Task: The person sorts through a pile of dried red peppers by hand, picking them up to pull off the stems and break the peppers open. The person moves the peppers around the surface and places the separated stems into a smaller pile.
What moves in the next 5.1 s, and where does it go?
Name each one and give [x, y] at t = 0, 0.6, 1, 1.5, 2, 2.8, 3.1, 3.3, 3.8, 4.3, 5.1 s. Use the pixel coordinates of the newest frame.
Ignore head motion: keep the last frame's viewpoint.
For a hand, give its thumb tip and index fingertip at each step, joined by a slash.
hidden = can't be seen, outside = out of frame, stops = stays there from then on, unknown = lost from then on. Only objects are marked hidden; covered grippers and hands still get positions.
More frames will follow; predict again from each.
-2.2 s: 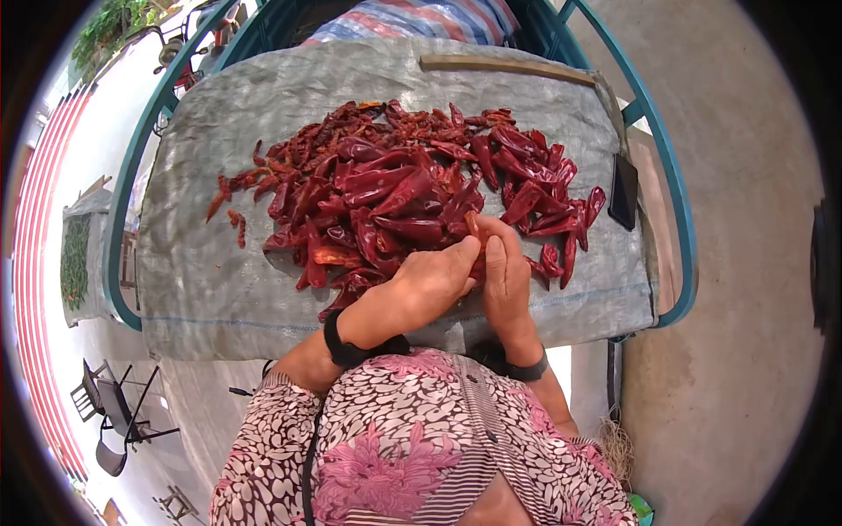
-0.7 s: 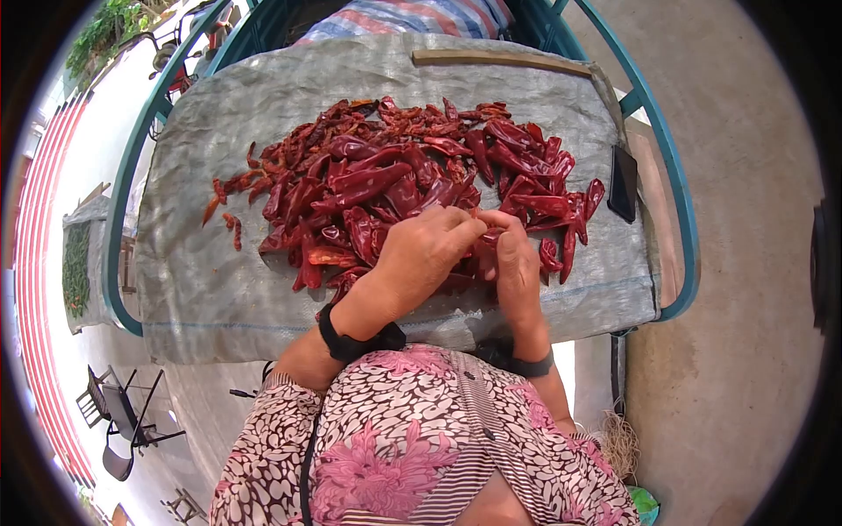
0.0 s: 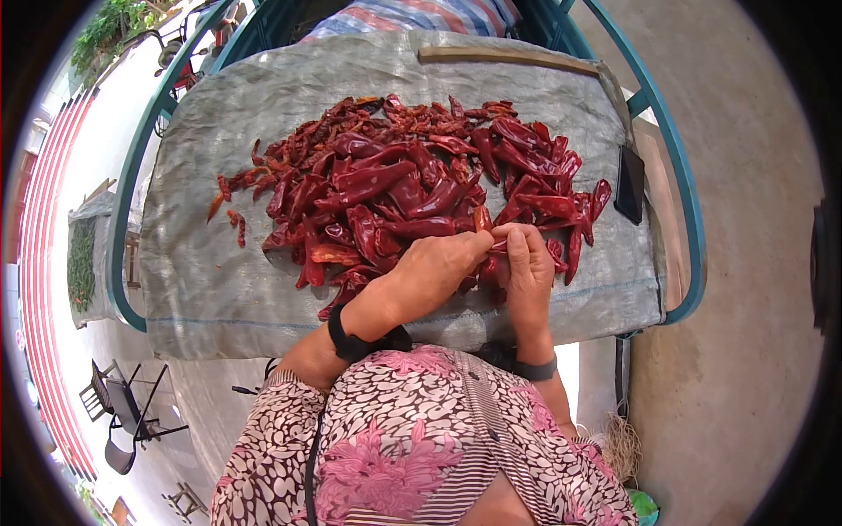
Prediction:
small orange-red dried pepper: [482, 221] [482, 221] [482, 221] [482, 221] [482, 221] [482, 221] [482, 221] [482, 221] [482, 221] [482, 221] [521, 239]
broad dark red dried pepper: hidden hidden [440, 191] [471, 254] [489, 266] hidden hidden hidden hidden hidden hidden
glossy red dried pepper: hidden hidden hidden hidden hidden hidden hidden [494, 251] [500, 259] [531, 262] hidden
left hand: [477, 258]/[479, 248] [392, 182]/[386, 152] [441, 211]/[438, 174] [462, 270]/[484, 208] [482, 284]/[482, 243] [448, 208]/[439, 185] [449, 211]/[446, 194] [478, 245]/[484, 234] [484, 271]/[494, 243] [520, 271]/[524, 249] [517, 255]/[520, 193]
right hand: [517, 232]/[496, 230] [573, 228]/[570, 209] [543, 229]/[525, 209] [481, 242]/[485, 234] [504, 240]/[497, 226] [573, 229]/[577, 209] [549, 228]/[551, 207] [506, 230]/[488, 223] [511, 241]/[493, 240] [547, 244]/[533, 244] [549, 242]/[536, 232]

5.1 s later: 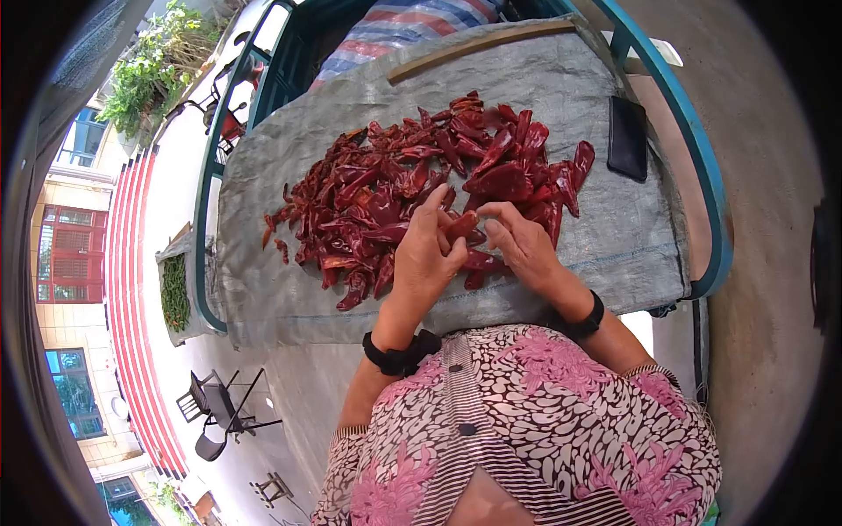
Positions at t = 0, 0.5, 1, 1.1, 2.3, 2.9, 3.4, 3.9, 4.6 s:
large red dried pepper: hidden hidden hidden hidden hidden hidden hidden [445, 248] [461, 261]
left hand: [459, 243]/[442, 188] [472, 257]/[470, 218] [431, 239]/[422, 211] [397, 242]/[394, 216] [453, 262]/[451, 232] [468, 266]/[475, 210] [454, 275]/[463, 246] [468, 265]/[455, 232] [480, 276]/[468, 259]
right hand: [487, 225]/[483, 217] [476, 227]/[472, 238] [486, 215]/[476, 221] [485, 201]/[474, 206] [463, 230]/[462, 228] [513, 208]/[510, 185] [497, 215]/[492, 196] [465, 225]/[461, 212] [466, 226]/[461, 208]

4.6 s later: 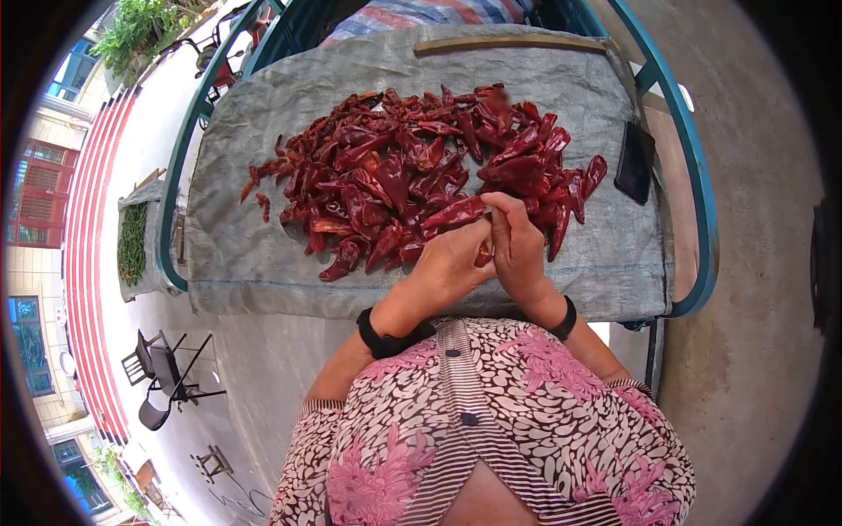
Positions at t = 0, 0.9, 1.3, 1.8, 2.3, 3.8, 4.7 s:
slender bright red dried pepper: [454, 213] [454, 213] [468, 226] [478, 211] [544, 156] hidden hidden
large red dried pepper: [488, 245] [513, 202] [513, 202] [513, 202] [513, 202] hidden hidden
left hand: [493, 264]/[484, 244] [448, 226]/[449, 200] [461, 237]/[466, 214] [446, 232]/[441, 214] [446, 228]/[442, 204] [426, 185]/[418, 166] [443, 228]/[455, 202]
right hand: [492, 210]/[492, 191] [545, 187]/[553, 173] [478, 218]/[480, 203] [503, 198]/[497, 196] [539, 182]/[556, 153] [519, 168]/[530, 138] [467, 220]/[465, 205]

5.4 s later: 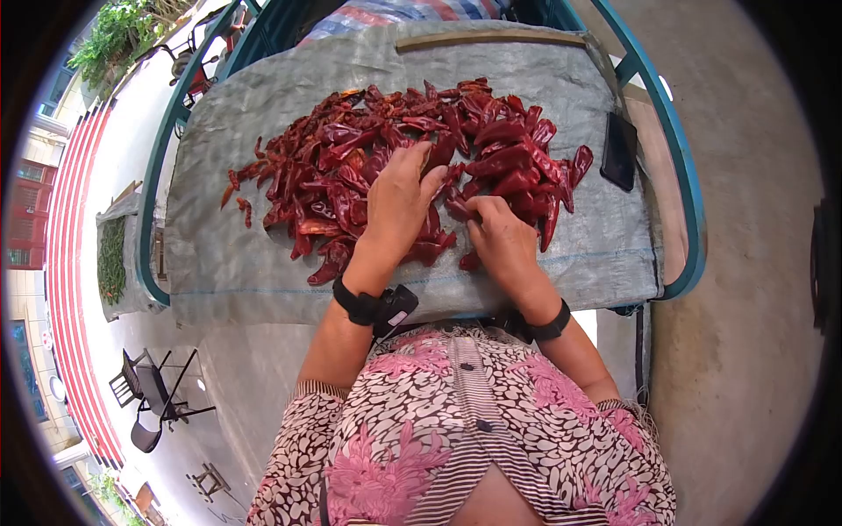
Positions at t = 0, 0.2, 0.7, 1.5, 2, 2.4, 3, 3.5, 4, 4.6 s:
long red dried pepper: hidden hidden hidden hidden [443, 211] [443, 173] hidden hidden hidden hidden
tapered red dried pepper: hidden hidden hidden hidden hidden hidden [428, 192] [440, 199] [472, 174] hidden
left hand: [435, 167]/[424, 147] [433, 189]/[419, 167] [419, 204]/[418, 191] [421, 221]/[438, 214] [423, 216]/[431, 208] [398, 188]/[386, 154] [406, 211]/[412, 196] [403, 191]/[409, 177] [391, 152]/[403, 145] [398, 197]/[405, 185]
right hand: [472, 224]/[473, 205] [464, 221]/[468, 204] [459, 204]/[470, 193] [497, 177]/[497, 162] [443, 223]/[443, 215] [460, 206]/[468, 188] [427, 198]/[442, 176] [467, 190]/[465, 191] [471, 191]/[479, 173] [436, 189]/[442, 176]

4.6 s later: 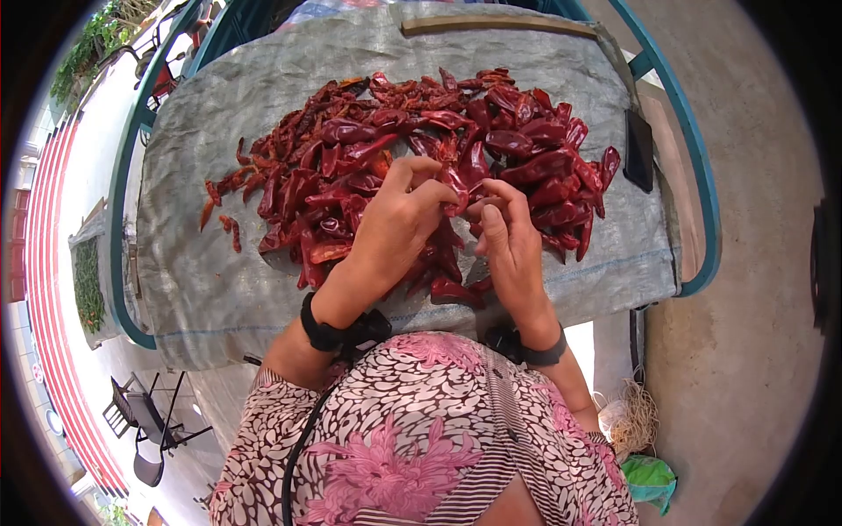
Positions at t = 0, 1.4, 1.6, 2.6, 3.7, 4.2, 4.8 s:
wrinkled glossy red dried pepper: [453, 188] [479, 247] [485, 244] hidden hidden hidden hidden
long crimson dried pepper: hidden hidden hidden [472, 216] [488, 220] [534, 179] [525, 180]
left hand: [437, 212]/[449, 200] [467, 272]/[469, 266] [464, 261]/[479, 255] [460, 238]/[479, 196] [476, 234]/[490, 201] [419, 175]/[444, 145] [467, 233]/[479, 212]
right hand: [489, 205]/[486, 186] [489, 236]/[475, 238] [499, 231]/[486, 234] [471, 231]/[475, 220] [499, 224]/[489, 219] [577, 200]/[573, 175] [488, 220]/[491, 201]

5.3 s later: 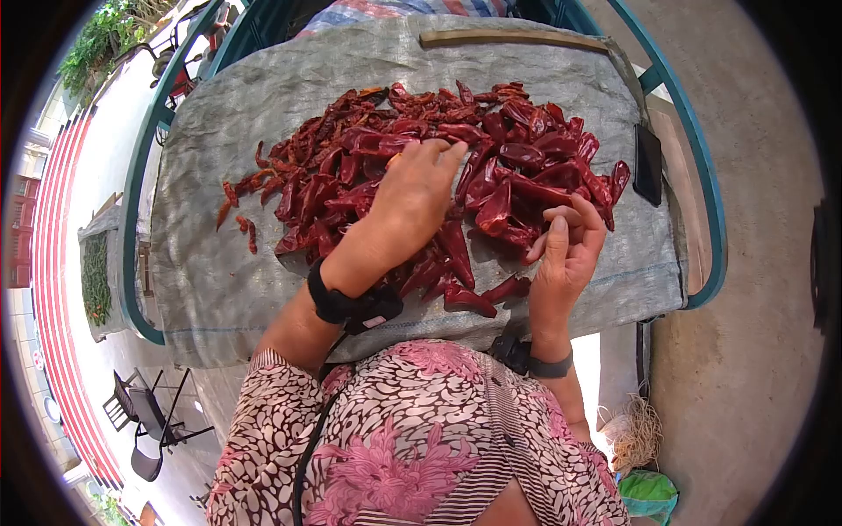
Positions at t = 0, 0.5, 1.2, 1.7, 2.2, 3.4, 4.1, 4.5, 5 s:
crimson dried pepper: hidden [415, 158] [499, 191] [496, 180] [496, 180] [496, 180] [496, 180] hidden hidden
wide crimson dried pepper: hidden hidden hidden [469, 173] [500, 228] [471, 230] hidden hidden hidden
large pointed dark red dried pepper: hidden hidden hidden [371, 141] [371, 141] [371, 141] [384, 140] [437, 185] [510, 178]
left hand: [444, 182]/[462, 140] [429, 171]/[424, 153] [429, 165]/[427, 142] [453, 183]/[450, 164] [468, 225]/[478, 210] [467, 228]/[459, 215] [358, 146]/[370, 121] [431, 194]/[429, 181] [393, 185]/[411, 160]
right hand: [563, 218]/[570, 196] [507, 220]/[509, 200] [531, 204]/[533, 182] [532, 216]/[543, 190] [528, 213]/[531, 203] [489, 233]/[489, 216] [520, 231]/[535, 198] [502, 230]/[506, 198] [536, 209]/[541, 183]

